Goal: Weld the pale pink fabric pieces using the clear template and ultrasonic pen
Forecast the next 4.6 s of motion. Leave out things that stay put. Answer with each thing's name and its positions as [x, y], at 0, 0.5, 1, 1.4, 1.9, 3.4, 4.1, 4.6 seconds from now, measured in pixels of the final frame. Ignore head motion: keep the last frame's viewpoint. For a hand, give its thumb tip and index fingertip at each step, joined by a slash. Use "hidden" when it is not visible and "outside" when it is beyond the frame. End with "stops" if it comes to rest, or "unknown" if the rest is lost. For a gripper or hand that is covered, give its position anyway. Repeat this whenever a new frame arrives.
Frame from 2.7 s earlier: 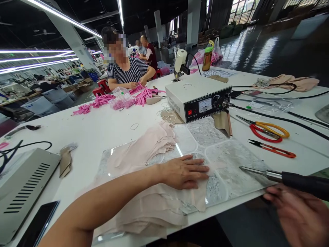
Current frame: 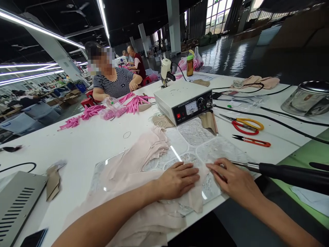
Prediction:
black ultrasonic welding pen: [282, 173] [282, 173] [282, 173] [282, 173] [282, 173] [255, 176] [244, 172] [243, 173]
left hand: [194, 186]/[200, 178] [191, 185]/[200, 179] [191, 188]/[195, 184] [200, 191]/[199, 177] [196, 193]/[204, 173] [197, 196]/[211, 177] stops
right hand: [216, 169]/[207, 164] [215, 168]/[207, 165] [215, 169]/[206, 164] [215, 168]/[206, 164] [215, 167]/[208, 162] [266, 166]/[255, 156] [241, 165]/[242, 160] [237, 169]/[241, 165]

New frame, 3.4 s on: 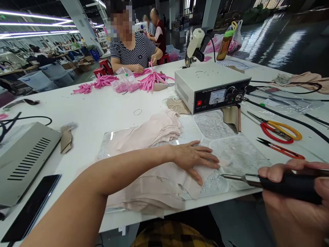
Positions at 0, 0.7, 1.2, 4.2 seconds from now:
black ultrasonic welding pen: [280, 185] [267, 177] [265, 178] [309, 205]
left hand: [202, 185]/[221, 172] [203, 185]/[222, 172] [203, 185]/[221, 172] [197, 179]/[206, 176]
right hand: [313, 180]/[301, 165] [276, 171]/[279, 165] [270, 173]/[277, 170] [243, 201]/[236, 190]

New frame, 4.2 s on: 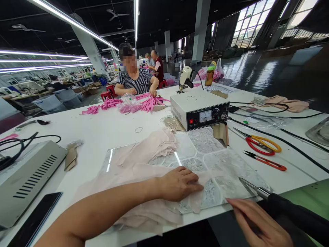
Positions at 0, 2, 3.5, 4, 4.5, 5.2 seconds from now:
black ultrasonic welding pen: [285, 208] hidden hidden [281, 190] stops
pale pink fabric piece: [191, 193] [191, 196] [186, 185] [182, 186] [147, 165] [130, 195]
left hand: [193, 191]/[201, 188] [193, 192]/[201, 189] [180, 176]/[183, 168] [182, 174]/[182, 176] [128, 165]/[129, 165] [138, 154]/[136, 149]

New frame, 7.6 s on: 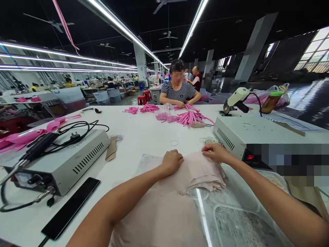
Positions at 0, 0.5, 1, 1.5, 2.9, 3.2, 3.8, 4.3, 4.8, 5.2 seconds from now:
pale pink fabric piece: [194, 167] [203, 168] [238, 223] [244, 232] [245, 241] [248, 242] [246, 242] [249, 246] stops
left hand: [182, 159]/[183, 160] [203, 161]/[201, 163] [228, 209]/[217, 207] [265, 235]/[258, 228] [255, 226]/[256, 230] [256, 226]/[256, 229] [258, 229]/[257, 230] [260, 227]/[258, 229] [256, 227]/[260, 230] outside/[261, 246]
right hand: [203, 154]/[202, 154] [216, 150]/[217, 152] [270, 209]/[264, 204] outside [270, 239]/outside [271, 239]/[275, 246] [271, 234]/[272, 241] [274, 239]/outside [282, 241]/[274, 221] [287, 230]/[272, 222]

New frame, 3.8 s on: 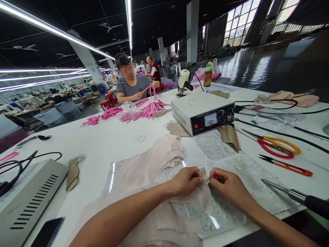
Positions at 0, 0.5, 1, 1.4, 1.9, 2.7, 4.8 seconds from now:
left hand: [203, 181]/[202, 183] [204, 179]/[204, 181] [202, 181]/[206, 181] [204, 196]/[207, 192] [206, 199]/[212, 190] [206, 196]/[211, 180] [206, 198]/[211, 182]
right hand: [210, 180]/[212, 184] [212, 183]/[214, 189] [218, 181]/[213, 169] [220, 171]/[213, 170] [224, 176]/[213, 172] [225, 175]/[215, 169] unknown

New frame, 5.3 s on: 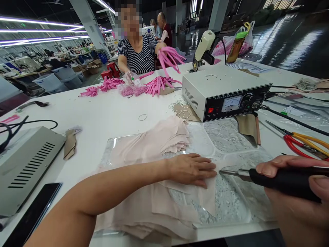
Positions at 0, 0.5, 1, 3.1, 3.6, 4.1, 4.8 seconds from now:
black ultrasonic welding pen: hidden [279, 179] [283, 182] hidden outside hidden hidden
pale pink fabric piece: [195, 189] [196, 189] [195, 189] [199, 201] [193, 186] [159, 181] [122, 177]
left hand: [207, 189]/[215, 175] [207, 188]/[215, 174] [207, 189]/[214, 176] [200, 203]/[210, 195] [192, 177]/[189, 167] [177, 173]/[175, 171] [99, 177]/[103, 176]

